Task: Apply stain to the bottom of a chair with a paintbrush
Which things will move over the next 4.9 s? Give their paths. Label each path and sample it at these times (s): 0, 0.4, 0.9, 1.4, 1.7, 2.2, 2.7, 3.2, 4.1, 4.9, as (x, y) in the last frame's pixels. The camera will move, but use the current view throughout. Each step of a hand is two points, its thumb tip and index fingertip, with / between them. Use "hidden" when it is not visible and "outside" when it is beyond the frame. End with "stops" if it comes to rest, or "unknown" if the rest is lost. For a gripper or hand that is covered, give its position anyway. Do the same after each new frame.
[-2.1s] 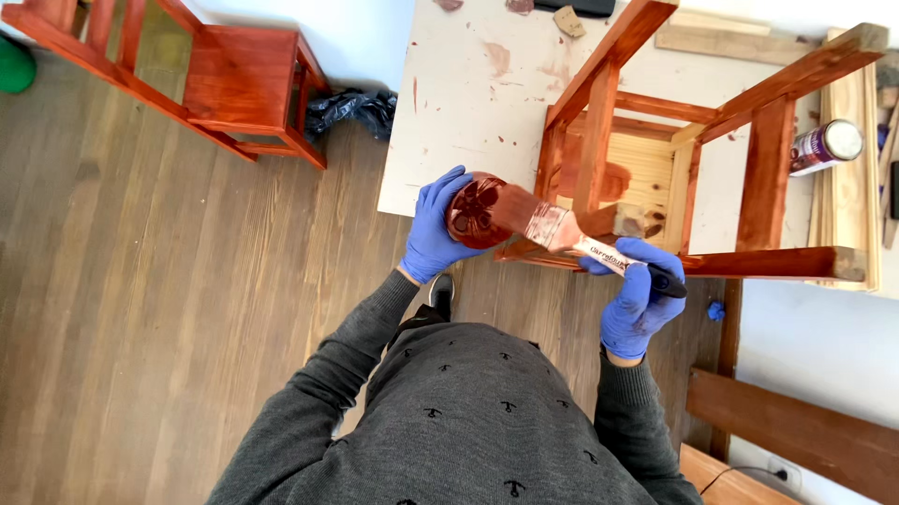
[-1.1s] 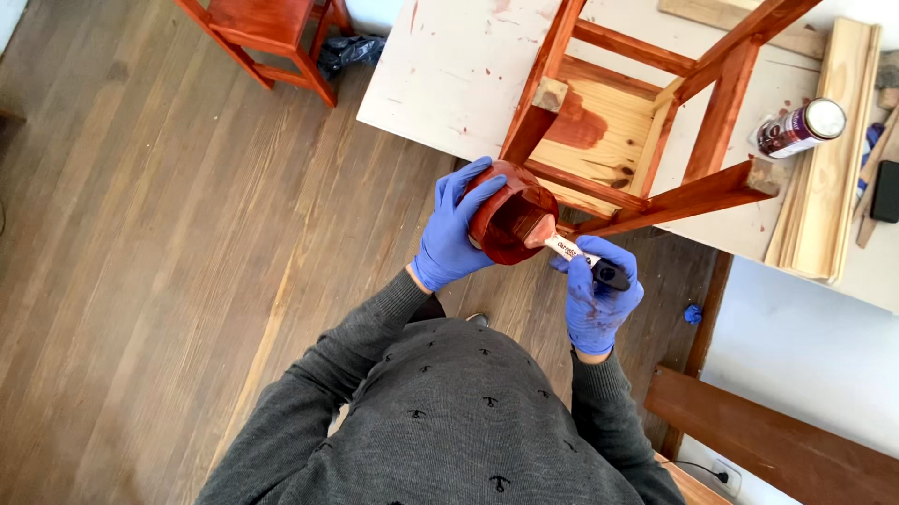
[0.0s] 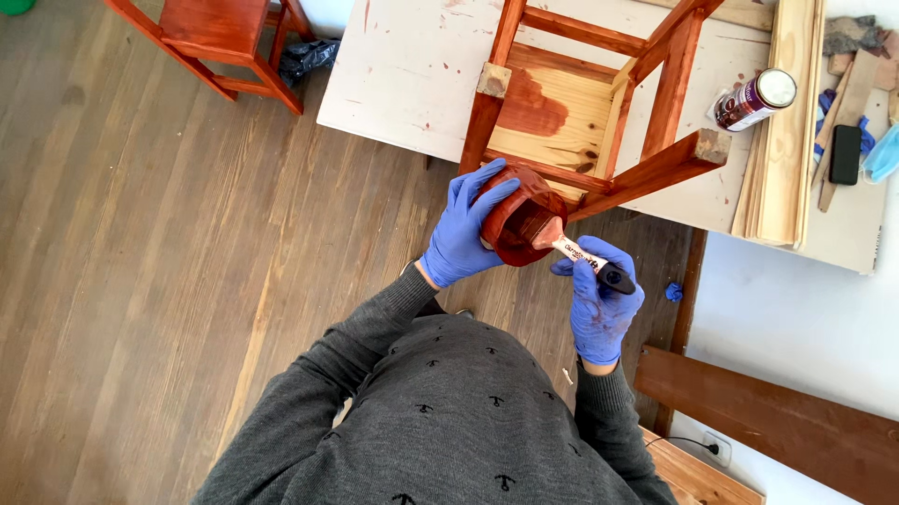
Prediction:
red-stained plastic cup: (521, 216) (527, 209) (529, 209) (537, 209) (541, 211) (536, 217) (538, 217) (534, 214) (517, 214) (446, 184)
paintbrush with black-tipped handle: (570, 250) (577, 247) (600, 250) (593, 243) (593, 241) (578, 256) (572, 256) (585, 254) (610, 255) (606, 172)
left hand: (530, 252)/(520, 184) (534, 246)/(525, 177) (536, 243)/(525, 170) (538, 242)/(534, 176) (541, 244)/(540, 178) (541, 250)/(530, 181) (540, 247)/(530, 180) (533, 241)/(532, 183) (516, 246)/(515, 183) (470, 225)/(420, 147)
right hand: (581, 254)/(586, 240) (585, 253)/(594, 238) (633, 260)/(635, 251) (607, 244)/(614, 234) (601, 243)/(607, 231) (578, 254)/(593, 252) (575, 262)/(576, 250) (593, 261)/(597, 251) (621, 251)/(644, 252) (643, 180)/(636, 176)

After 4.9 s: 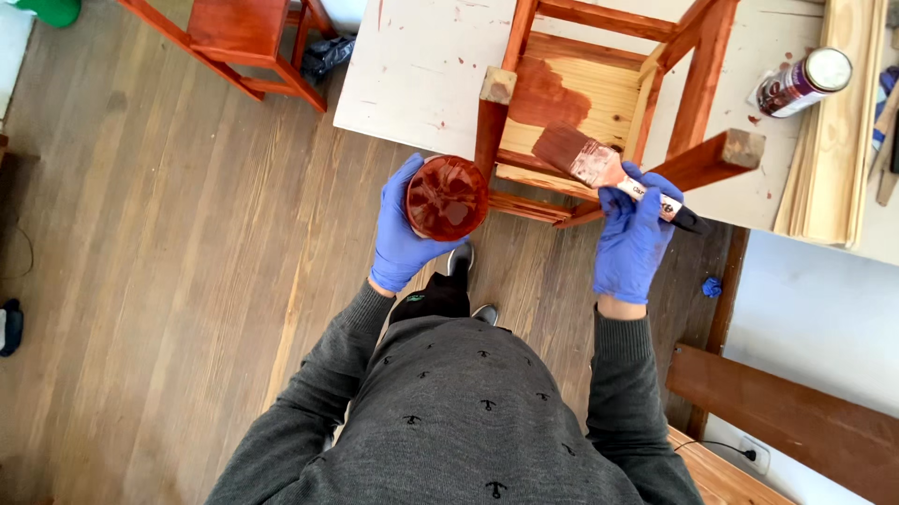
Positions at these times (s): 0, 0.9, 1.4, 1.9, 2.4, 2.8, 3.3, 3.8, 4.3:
red-stained plastic cup: (447, 198) (504, 28) (498, 28) (497, 36) (499, 30) (501, 35) (490, 44) (500, 33) (504, 31)
paintbrush with black-tipped handle: (618, 180) (562, 133) (539, 131) (542, 120) (545, 119) (549, 119) (544, 107) (537, 120) (547, 112)
left hand: (473, 238)/(418, 161) (513, 83)/outside (501, 48)/(494, 9) (501, 77)/outside (506, 78)/outside (505, 82)/outside (495, 90)/(478, 10) (515, 78)/outside (503, 73)/(489, 5)
right hand: (658, 189)/(650, 184) (562, 123)/(564, 126) (532, 125)/(537, 122) (537, 114)/(537, 115) (539, 112)/(540, 114) (542, 113)/(543, 117) (545, 105)/(545, 104) (534, 113)/(534, 116) (545, 109)/(545, 105)

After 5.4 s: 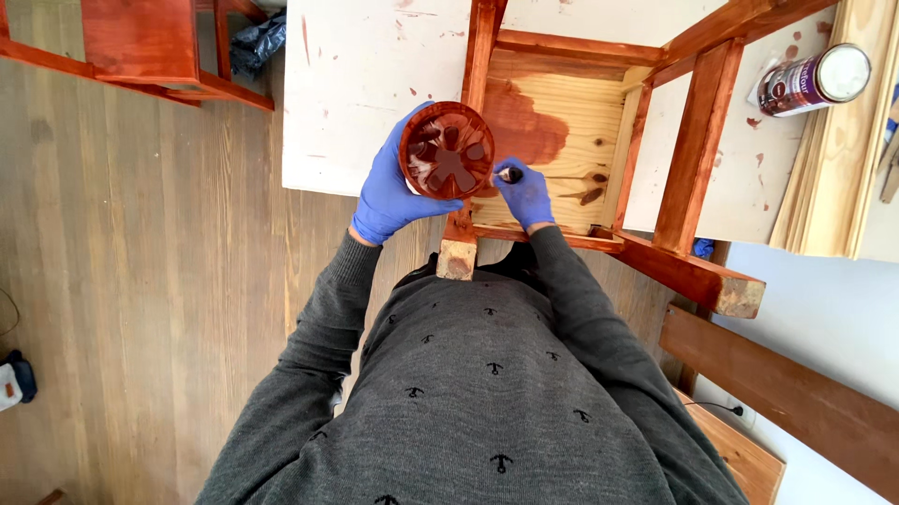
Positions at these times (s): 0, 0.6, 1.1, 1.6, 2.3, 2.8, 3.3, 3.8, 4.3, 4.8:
paintbrush with black-tipped handle: (500, 177) (496, 185) (495, 184) (495, 195) (545, 183) (525, 165) (518, 143) (529, 116) (507, 128) (513, 118)
left hand: (460, 211)/(430, 106) (461, 208)/(423, 106) (460, 208)/(426, 107) (471, 195)/(438, 108) (470, 196)/(436, 108) (461, 201)/(421, 99) (464, 199)/(428, 95) (457, 190)/(422, 87) (466, 188)/(432, 88) (469, 188)/(434, 90)
right hand: (495, 175)/(498, 169) (484, 184)/(487, 173) (480, 189)/(479, 177) (486, 198)/(479, 184) (533, 182)/(531, 183) (508, 167)/(507, 163) (500, 148)/(501, 134) (531, 96)/(521, 97) (512, 112)/(505, 109) (517, 103)/(509, 103)

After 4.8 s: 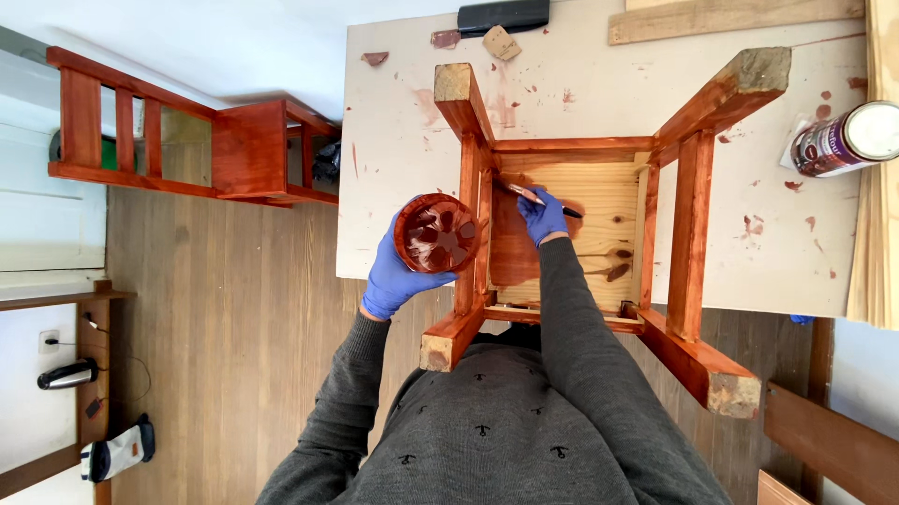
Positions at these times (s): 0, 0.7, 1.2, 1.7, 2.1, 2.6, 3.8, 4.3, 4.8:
red-stained plastic cup: (435, 234) (434, 238) (441, 236) (427, 241) (424, 241) (424, 245) (417, 242) (417, 244) (424, 239)
paintbrush with black-tipped handle: (535, 198) (536, 201) (551, 201) (538, 188) (531, 188) (529, 177) (536, 184) (530, 177) (533, 199)
left hand: (457, 279)/(423, 197) (453, 284)/(423, 207) (461, 280)/(429, 202) (447, 285)/(416, 217) (445, 287)/(411, 216) (444, 287)/(408, 214) (441, 284)/(399, 216) (437, 285)/(399, 215) (446, 285)/(406, 213)
right hand: (537, 184)/(530, 185) (533, 185)/(537, 195) (537, 185)/(545, 193) (521, 176)/(531, 188) (527, 172)/(529, 190) (525, 157)/(528, 176) (531, 171)/(530, 166) (518, 168)/(522, 168) (526, 190)/(526, 196)

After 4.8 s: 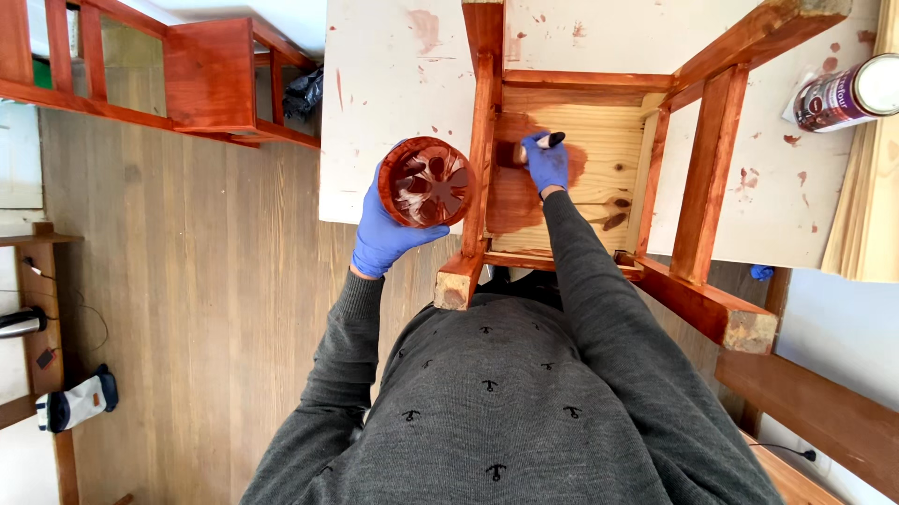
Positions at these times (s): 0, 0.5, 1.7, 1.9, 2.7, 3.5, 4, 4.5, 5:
red-stained plastic cup: (426, 182) (439, 178) (434, 183) (432, 182) (445, 177) (443, 175) (441, 182) (440, 180) (443, 173)
paintbrush with black-tipped handle: (530, 149) (542, 160) (521, 191) (537, 167) (512, 194) (545, 171) (552, 141) (551, 125) (547, 136)
left hand: (447, 232)/(407, 152) (460, 229)/(424, 143) (454, 234)/(418, 151) (452, 235)/(415, 151) (463, 227)/(426, 142) (466, 228)/(426, 139) (462, 231)/(426, 144) (465, 228)/(426, 142) (465, 219)/(427, 137)
right hand: (523, 139)/(523, 145) (530, 151)/(534, 159) (509, 185)/(513, 188) (531, 155)/(528, 160) (503, 183)/(505, 191) (535, 156)/(546, 161) (553, 125)/(550, 133) (554, 109)/(547, 114) (556, 121)/(546, 124)

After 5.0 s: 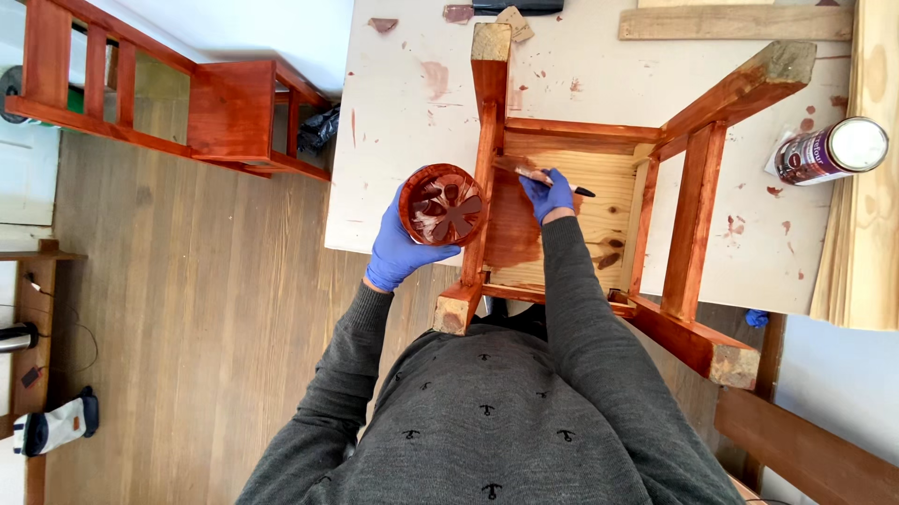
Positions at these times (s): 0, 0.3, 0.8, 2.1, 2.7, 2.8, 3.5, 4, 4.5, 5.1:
red-stained plastic cup: (444, 206) (440, 205) (435, 204) (421, 211) (430, 207) (431, 210) (431, 210) (432, 206) (446, 203) (442, 200)
paintbrush with black-tipped handle: (544, 178) (536, 200) (537, 192) (528, 163) (527, 209) (524, 222) (521, 200) (521, 205) (519, 212) (540, 206)
left hand: (463, 250)/(430, 173) (458, 254)/(430, 177) (454, 253)/(422, 175) (443, 255)/(405, 184) (451, 251)/(413, 179) (452, 257)/(417, 183) (452, 256)/(416, 183) (451, 252)/(416, 181) (466, 251)/(431, 173) (465, 250)/(428, 172)
right hand: (553, 165)/(543, 167) (537, 184)/(537, 188) (540, 178)/(538, 183) (518, 150)/(521, 159) (520, 197)/(525, 201) (515, 211)/(520, 211) (510, 206)/(511, 203) (512, 196)/(517, 199) (503, 207)/(510, 212) (531, 197)/(535, 202)

